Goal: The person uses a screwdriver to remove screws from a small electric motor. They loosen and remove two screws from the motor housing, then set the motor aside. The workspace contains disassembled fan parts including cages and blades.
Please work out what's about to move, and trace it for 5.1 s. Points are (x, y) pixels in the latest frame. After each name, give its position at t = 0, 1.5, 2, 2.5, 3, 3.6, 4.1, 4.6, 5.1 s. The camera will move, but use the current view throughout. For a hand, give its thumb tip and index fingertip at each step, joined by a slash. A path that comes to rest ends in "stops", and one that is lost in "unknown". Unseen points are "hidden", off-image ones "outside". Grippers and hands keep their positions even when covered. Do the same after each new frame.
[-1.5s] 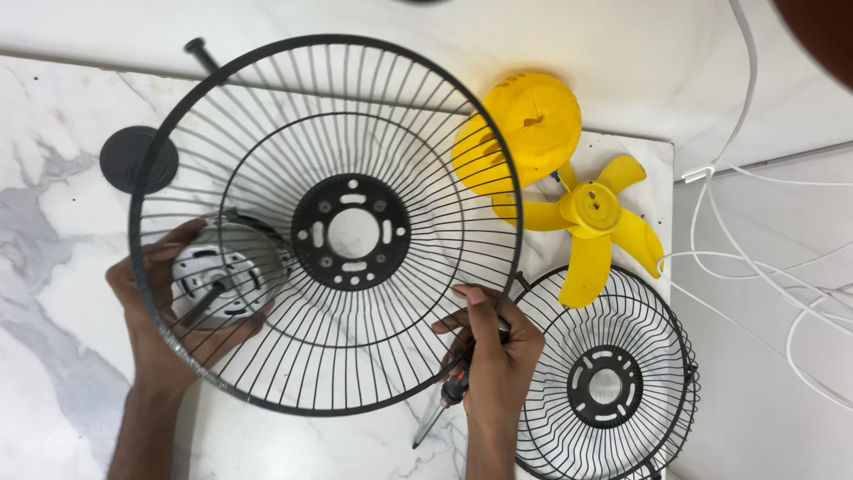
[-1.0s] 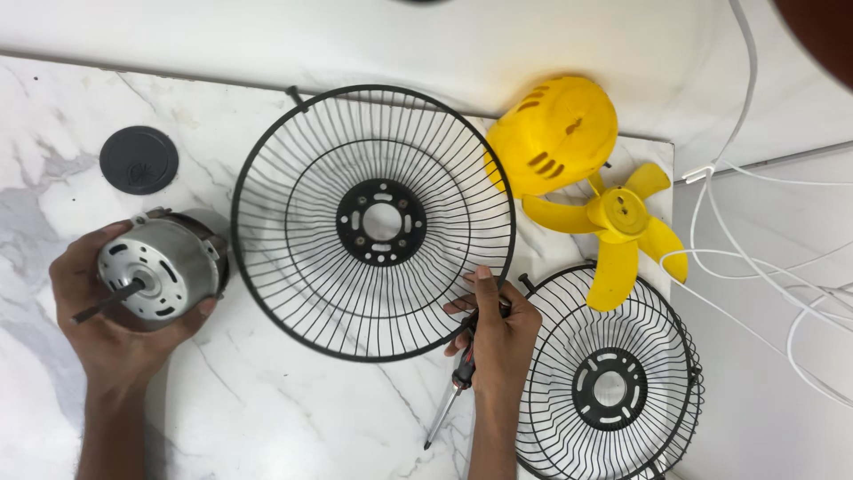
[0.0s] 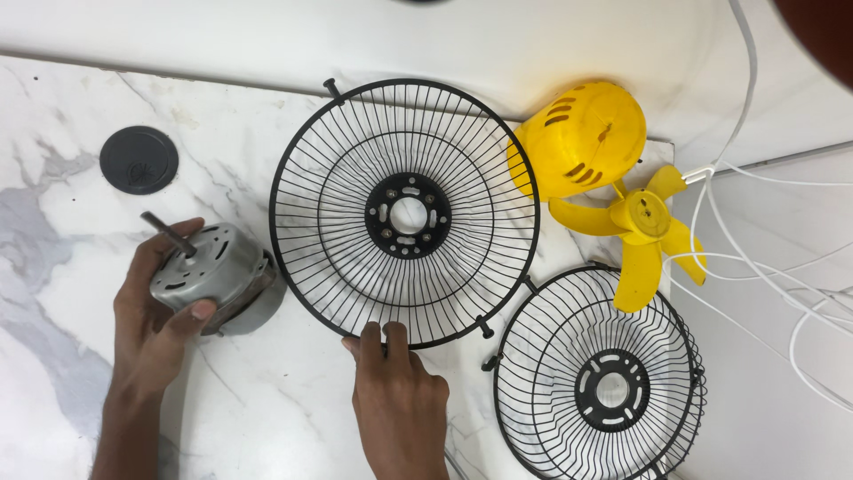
silver electric motor: (217, 276) (223, 285) (230, 295) (238, 293) (229, 308) (256, 306) (252, 307) (259, 314) (267, 315)
red and black screwdriver: hidden (337, 386) (395, 422) (369, 367) (372, 298) (373, 304) (382, 327) (374, 331) (381, 335)
black wire fan cage with rim pegs: (408, 215) (417, 215) (417, 215) (417, 215) (417, 215) (417, 215) (430, 216) stops
left hand: (214, 302)/(192, 232) (272, 310)/(172, 248) (232, 320)/(183, 257) (253, 340)/(194, 231) (260, 340)/(202, 268) (237, 307)/(230, 262) (244, 295)/(244, 266) (243, 295)/(257, 271) (255, 294)/(272, 271)
right hand: (348, 345)/(376, 333) (318, 365)/(334, 348) (377, 436)/(399, 411) (377, 399)/(415, 378) (382, 336)/(398, 299) (383, 348)/(399, 303) (397, 355)/(408, 316) (390, 352)/(398, 319) (397, 358)/(405, 327)

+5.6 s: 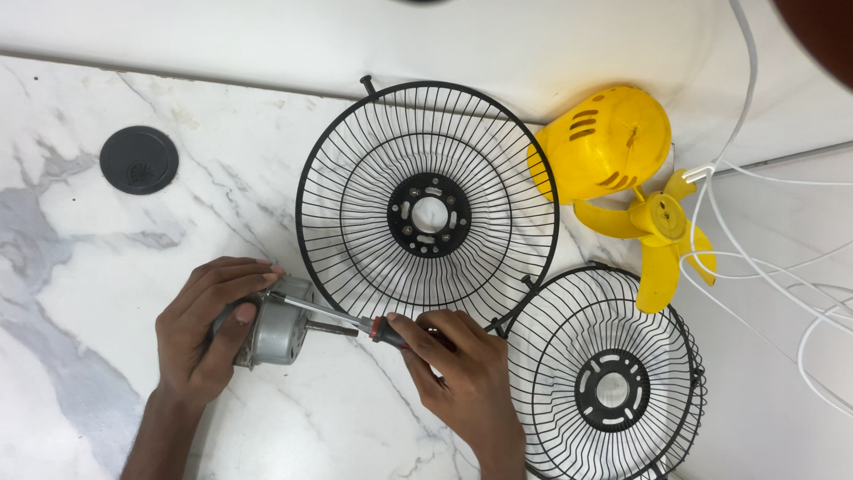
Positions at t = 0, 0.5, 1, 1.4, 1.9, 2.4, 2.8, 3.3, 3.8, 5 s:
red and black screwdriver: (381, 329) (371, 342) (369, 345) (377, 344) (387, 328) (385, 327) (393, 324) (392, 333) (391, 324) (393, 321)
left hand: (249, 300)/(267, 279) (242, 303)/(233, 278) (228, 294)/(237, 285) (236, 294)/(245, 288) (241, 295)/(250, 284) (237, 293)/(246, 286) (243, 295)/(253, 286) stops
right hand: (398, 349)/(395, 318) (383, 373)/(404, 336) (390, 378)/(405, 340) (397, 378)/(421, 344) (426, 341)/(442, 321) (419, 349)/(431, 325) (430, 334)/(439, 303) (417, 343)/(431, 328) (432, 328)/(445, 307) (434, 347)/(448, 326)

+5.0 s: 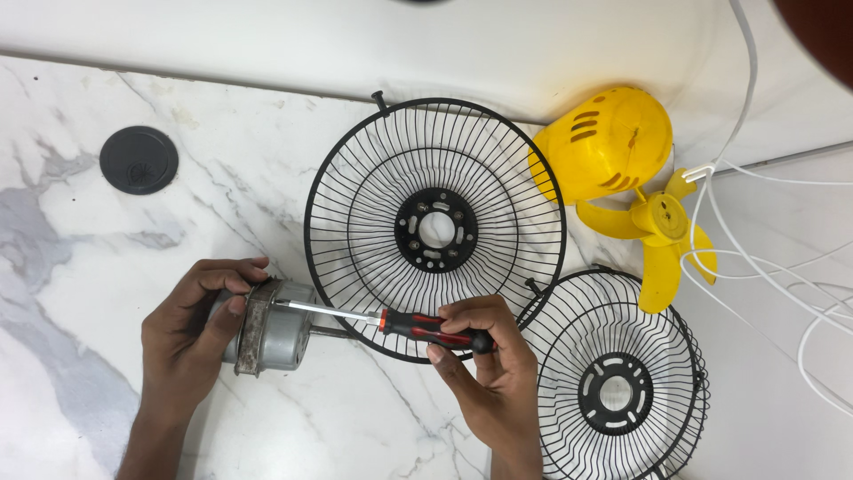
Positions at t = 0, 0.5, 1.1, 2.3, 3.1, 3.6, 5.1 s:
silver electric motor: (265, 327) (265, 327) (275, 371) (308, 351) (304, 364) stops
red and black screwdriver: (392, 321) (392, 320) (394, 366) (429, 355) (425, 367) stops
left hand: (242, 298)/(251, 289) (241, 300)/(248, 291) (244, 346)/(252, 335) (286, 324)/(290, 317) (279, 338)/(285, 330) stops
right hand: (433, 347)/(447, 326) (429, 342)/(448, 306) (437, 386)/(458, 358) (480, 365)/(492, 352) (483, 369)/(490, 360) (476, 376)/(497, 344) (484, 371)/(492, 360)

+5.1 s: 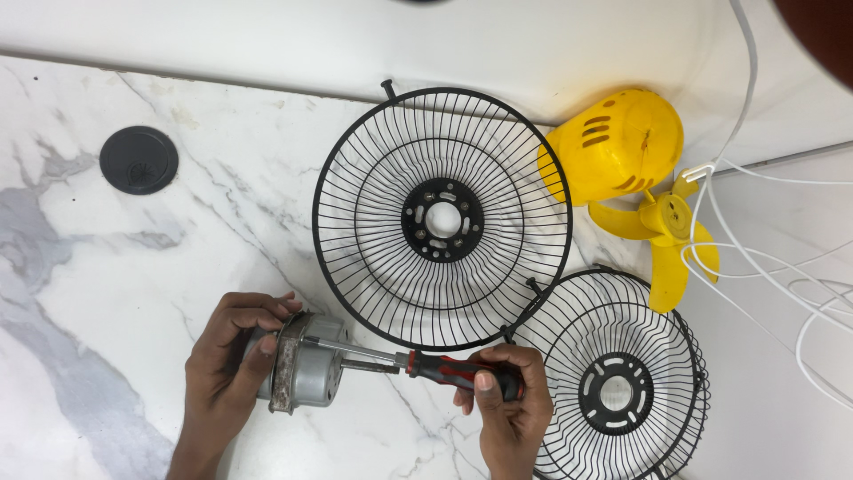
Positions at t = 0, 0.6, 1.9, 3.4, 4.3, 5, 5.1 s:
right hand: (480, 367)/(487, 356) (470, 391)/(494, 368) (480, 383)/(499, 355) (484, 366)/(494, 356) (478, 372)/(501, 344) (481, 373)/(498, 350) (475, 379)/(497, 347)

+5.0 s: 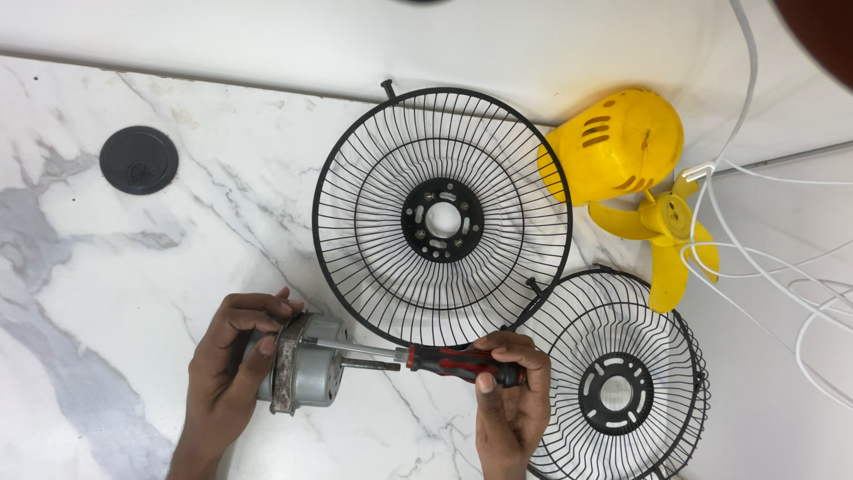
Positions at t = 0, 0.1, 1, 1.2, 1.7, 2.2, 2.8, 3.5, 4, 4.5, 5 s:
right hand: (481, 374)/(499, 351) (476, 380)/(498, 348) (486, 374)/(501, 348) (474, 379)/(499, 346) (473, 386)/(492, 370) (489, 368)/(507, 331) (487, 385)/(495, 360) (483, 381)/(495, 345) (480, 383)/(500, 357) (489, 382)/(493, 348) (479, 400)/(492, 375)

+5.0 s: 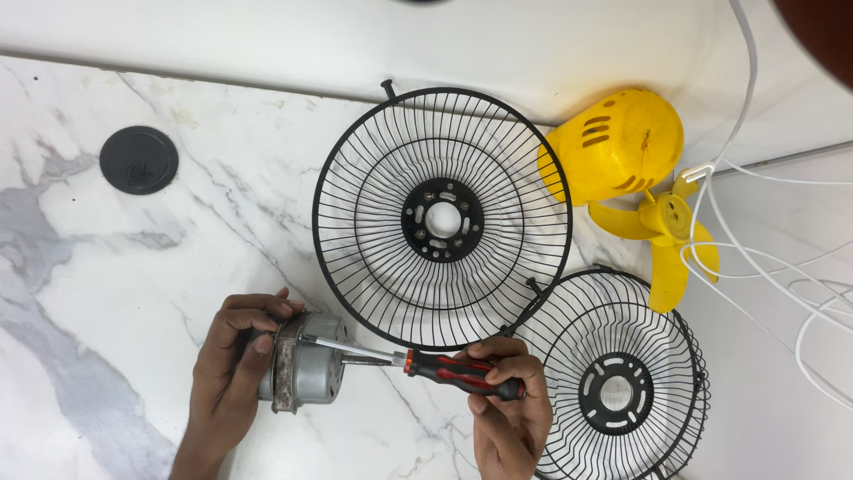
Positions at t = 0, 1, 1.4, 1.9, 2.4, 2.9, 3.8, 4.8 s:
red and black screwdriver: (417, 363) (420, 355) (417, 365) (421, 360) (415, 374) (427, 372) stops
left hand: (267, 334)/(276, 326) (268, 335)/(277, 328) (268, 335)/(276, 330) (270, 335)/(280, 332) (270, 341)/(275, 332) (276, 343)/(280, 331) (278, 349)/(283, 341) (279, 346)/(285, 341)
right hand: (480, 400)/(493, 376) (479, 378)/(504, 349) (494, 375)/(501, 353) (512, 382)/(507, 346) (483, 389)/(492, 377) (483, 390)/(509, 366) (486, 398)/(502, 376) (500, 386)/(498, 374)

